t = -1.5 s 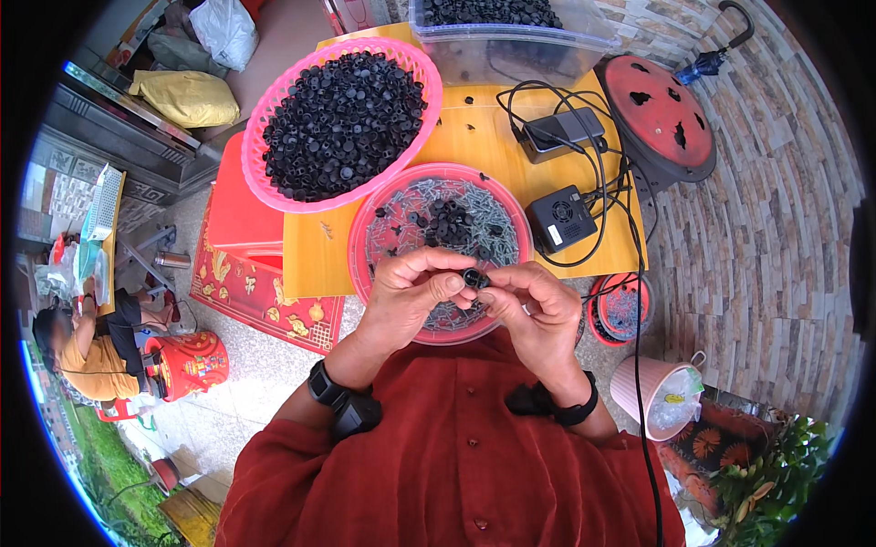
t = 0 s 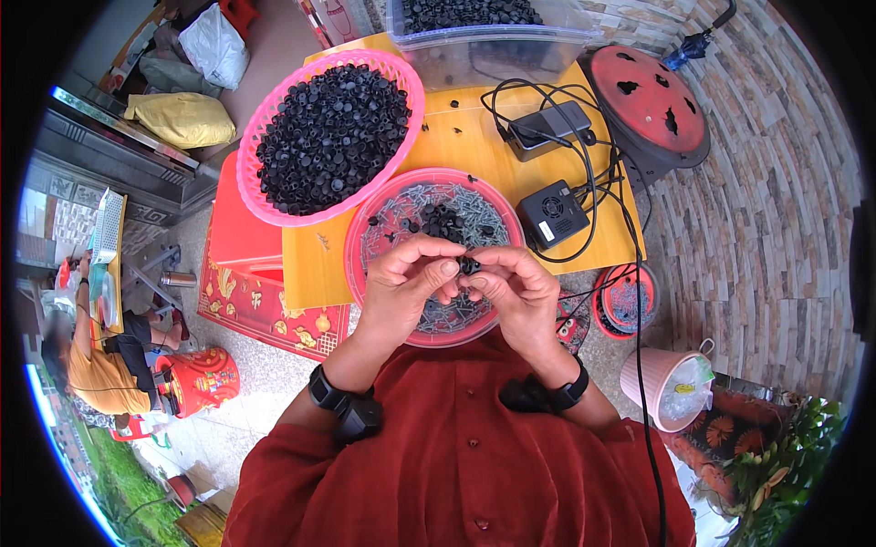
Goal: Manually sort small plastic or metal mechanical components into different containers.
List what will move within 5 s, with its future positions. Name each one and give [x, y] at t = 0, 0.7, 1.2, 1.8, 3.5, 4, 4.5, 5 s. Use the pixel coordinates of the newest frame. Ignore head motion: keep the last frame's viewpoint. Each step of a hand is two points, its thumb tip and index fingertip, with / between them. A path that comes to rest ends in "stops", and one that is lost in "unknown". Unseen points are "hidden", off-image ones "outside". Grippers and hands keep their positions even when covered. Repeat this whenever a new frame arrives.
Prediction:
left hand: [452, 265]/[459, 255] [455, 270]/[457, 257] [462, 271]/[464, 259] [464, 274]/[466, 264] [468, 278]/[473, 261] [468, 277]/[466, 243] [467, 275]/[472, 261] [467, 270]/[468, 261]
right hand: [474, 281]/[475, 260] [487, 271]/[484, 249] [501, 267]/[490, 248] stops

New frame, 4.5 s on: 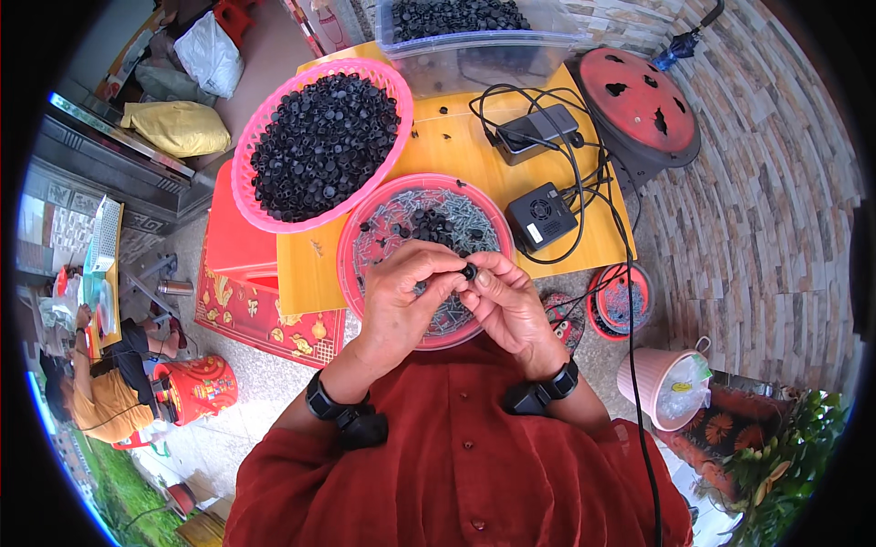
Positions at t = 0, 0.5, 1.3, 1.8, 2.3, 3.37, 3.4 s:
small round black plastic part: [469, 271] [470, 269] [471, 267] [472, 271] [467, 280] [453, 297] [453, 296]
left hand: [455, 278]/[459, 264] [455, 273]/[456, 264] [458, 273]/[458, 253] [459, 276]/[463, 262] [447, 282]/[461, 277] [454, 307]/[456, 288] [453, 306]/[456, 287]
right hand: [487, 272]/[477, 256] [486, 271]/[476, 255] [489, 268]/[479, 253] [486, 271]/[478, 254] [479, 281]/[477, 266] [464, 289]/[475, 272] [464, 289]/[474, 272]

